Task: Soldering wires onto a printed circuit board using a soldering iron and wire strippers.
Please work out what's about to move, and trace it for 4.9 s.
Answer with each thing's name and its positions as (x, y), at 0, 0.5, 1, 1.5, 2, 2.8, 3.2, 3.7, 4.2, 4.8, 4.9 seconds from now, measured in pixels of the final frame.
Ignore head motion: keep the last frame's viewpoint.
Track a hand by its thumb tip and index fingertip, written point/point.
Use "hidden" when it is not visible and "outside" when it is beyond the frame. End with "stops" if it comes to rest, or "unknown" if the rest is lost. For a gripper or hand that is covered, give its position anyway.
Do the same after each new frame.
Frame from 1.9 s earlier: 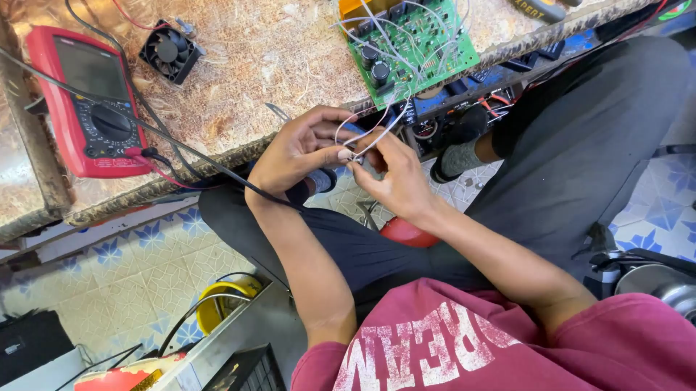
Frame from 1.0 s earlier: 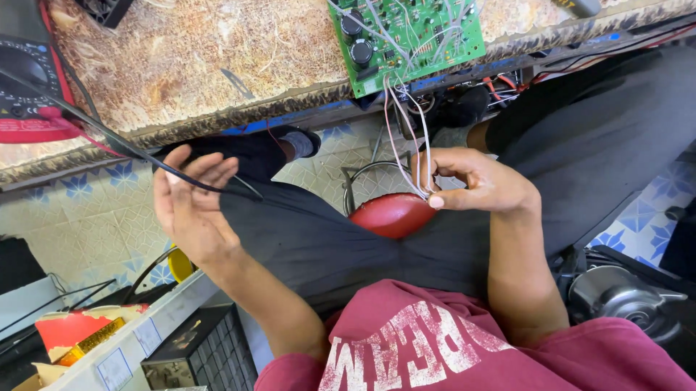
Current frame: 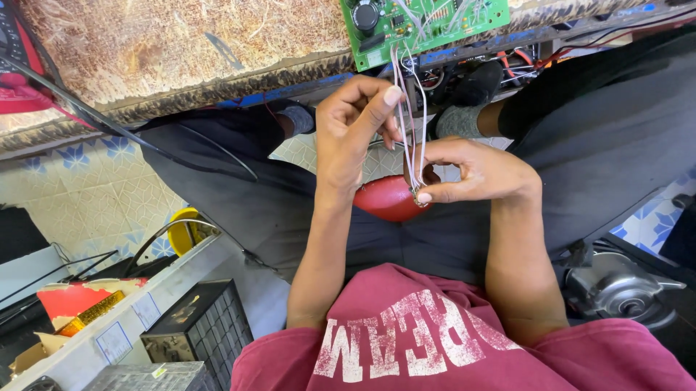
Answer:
small potentiometer with white wire leads: (420, 198) (420, 195) (415, 202) (414, 203) (415, 200) (414, 204) (409, 205) (403, 204) stops
left hand: (395, 94)/(399, 95) (390, 102)/(385, 102) (389, 107)/(382, 114) (385, 108)/(378, 114) (389, 116)/(380, 113) (387, 116)/(380, 116) (387, 124)/(397, 113) (393, 116)/(390, 96) (406, 117)/(401, 111) stops

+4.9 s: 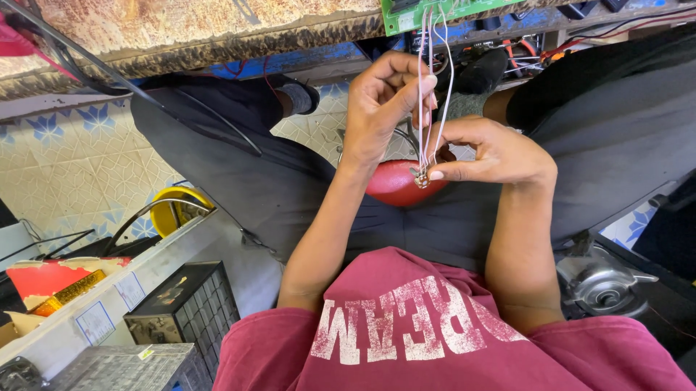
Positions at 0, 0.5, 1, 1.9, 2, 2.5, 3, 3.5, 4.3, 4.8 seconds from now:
small potentiometer with white wire leads: (422, 177) (423, 179) (423, 179) (443, 184) (449, 182) (457, 179) (452, 181) (416, 115) (423, 108) (440, 101)
left hand: (430, 83)/(427, 77) (431, 83)/(427, 77) (432, 80)/(427, 77) (430, 78)/(425, 75) (430, 79)/(425, 75) (431, 78)/(427, 75) (431, 78)/(427, 73) (421, 73)/(418, 71) (414, 46)/(423, 42) outside
right hand: (432, 178)/(430, 166) (433, 180)/(431, 168) (433, 181)/(429, 169) (452, 173)/(452, 170) (458, 169)/(454, 168) (465, 164)/(463, 165) (463, 168)/(460, 167) (422, 130)/(425, 119) (505, 14)/outside outside

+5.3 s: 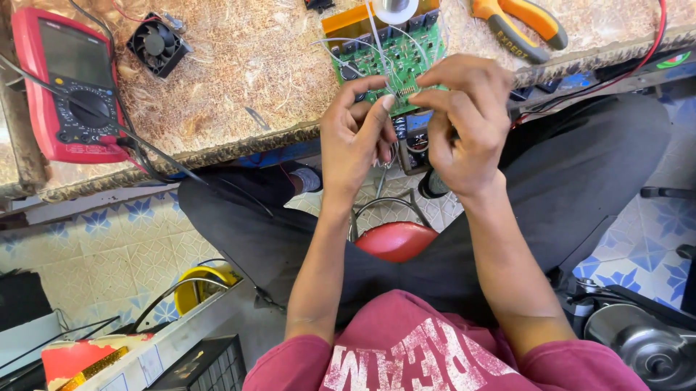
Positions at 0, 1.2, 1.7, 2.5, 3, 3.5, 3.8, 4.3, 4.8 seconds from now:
thin grey circuit board wires: (385, 67) (391, 128) (387, 128) (388, 127) (389, 130) (380, 118) (378, 117) (386, 120) (380, 108)
left hand: (389, 98)/(390, 86) (391, 158)/(394, 148) (385, 159)/(388, 148) (386, 165)/(391, 160) (389, 167)/(392, 164) (375, 146)/(379, 139) (377, 145)/(379, 139) (384, 149)/(389, 149) (387, 142)/(388, 133)
right hand: (447, 90)/(416, 100) (396, 160)/(397, 143) (391, 150)/(391, 154) (391, 150)/(401, 164) (393, 156)/(401, 169) (380, 139)/(384, 143) (383, 136)/(389, 146) (390, 149)/(392, 153) (405, 135)/(396, 146)

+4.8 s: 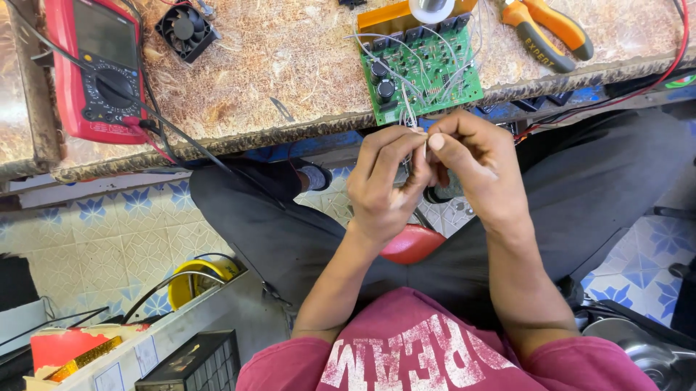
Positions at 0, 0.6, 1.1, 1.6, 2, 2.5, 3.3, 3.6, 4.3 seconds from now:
thin grey circuit board wires: (409, 109) (410, 105) (412, 101) (422, 100) (418, 101) (428, 122) (444, 79) (414, 82) (432, 104)
orange-handled cutting pliers: (539, 26) (539, 26) (539, 26) (539, 26) (539, 26) (539, 26) (528, 15) (541, 61) (476, 98)
left hand: (420, 141)/(423, 132) (417, 134)/(426, 127) (421, 132)/(428, 125) (426, 133)/(438, 124) (422, 133)/(433, 126) (422, 142)/(427, 107) (438, 90)/(440, 95) (414, 95)/(413, 105) (433, 114)/(433, 114)
right hand: (435, 136)/(424, 147) (429, 136)/(424, 138) (430, 135)/(423, 134) (439, 132)/(429, 132) (437, 139)/(429, 137) (446, 141)/(443, 141) (510, 34)/(549, 3) (494, 63)/(501, 70) (469, 71)/(466, 67)

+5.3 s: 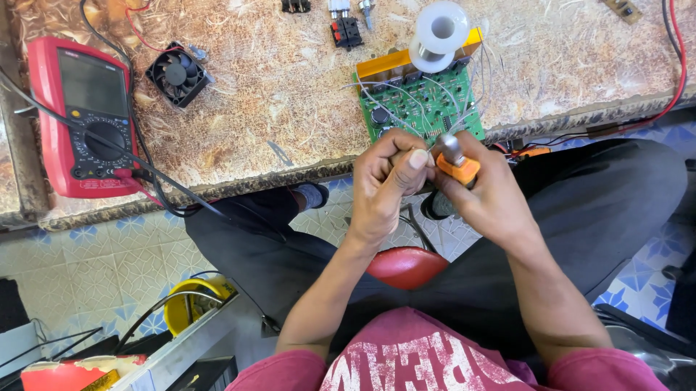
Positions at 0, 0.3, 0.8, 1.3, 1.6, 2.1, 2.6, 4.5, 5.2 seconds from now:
thin grey circuit board wires: (428, 149) (437, 152) (436, 167) (436, 160) (432, 155) (435, 147) (431, 153) hidden (406, 97)
orange-handled cutting pliers: (457, 163) (488, 151) (472, 157) (466, 162) (456, 166) (554, 88) (547, 60) stops
left hand: (422, 153)/(430, 159) (433, 155)/(447, 155) (436, 175)/(444, 183) (439, 164)/(446, 180) (432, 158)/(443, 168) (427, 156)/(443, 163) (431, 164)/(438, 171) (389, 138)/(389, 125) (401, 99)/(406, 101)
right hand: (433, 171)/(435, 161) (457, 147)/(459, 131) (457, 139)/(461, 119) (445, 151)/(451, 147) (431, 176)/(439, 170) (533, 89)/(556, 71) (501, 100)/(515, 69) unknown

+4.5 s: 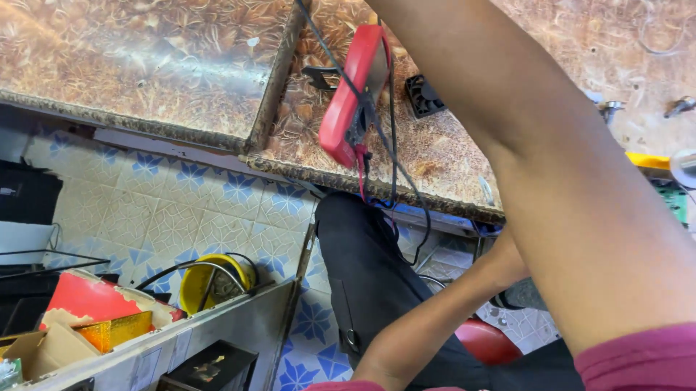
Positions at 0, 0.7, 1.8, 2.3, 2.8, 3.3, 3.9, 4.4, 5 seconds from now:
thin grey circuit board wires: hidden (635, 185) (694, 195) (693, 195) (695, 204) outside outside outside outside
left hand: (573, 210)/(571, 200) (634, 185)/(628, 188) (694, 198)/(684, 196) (689, 196)/(680, 194) (688, 203)/(680, 195) (690, 201)/(683, 197) outside/(691, 192) outside outside

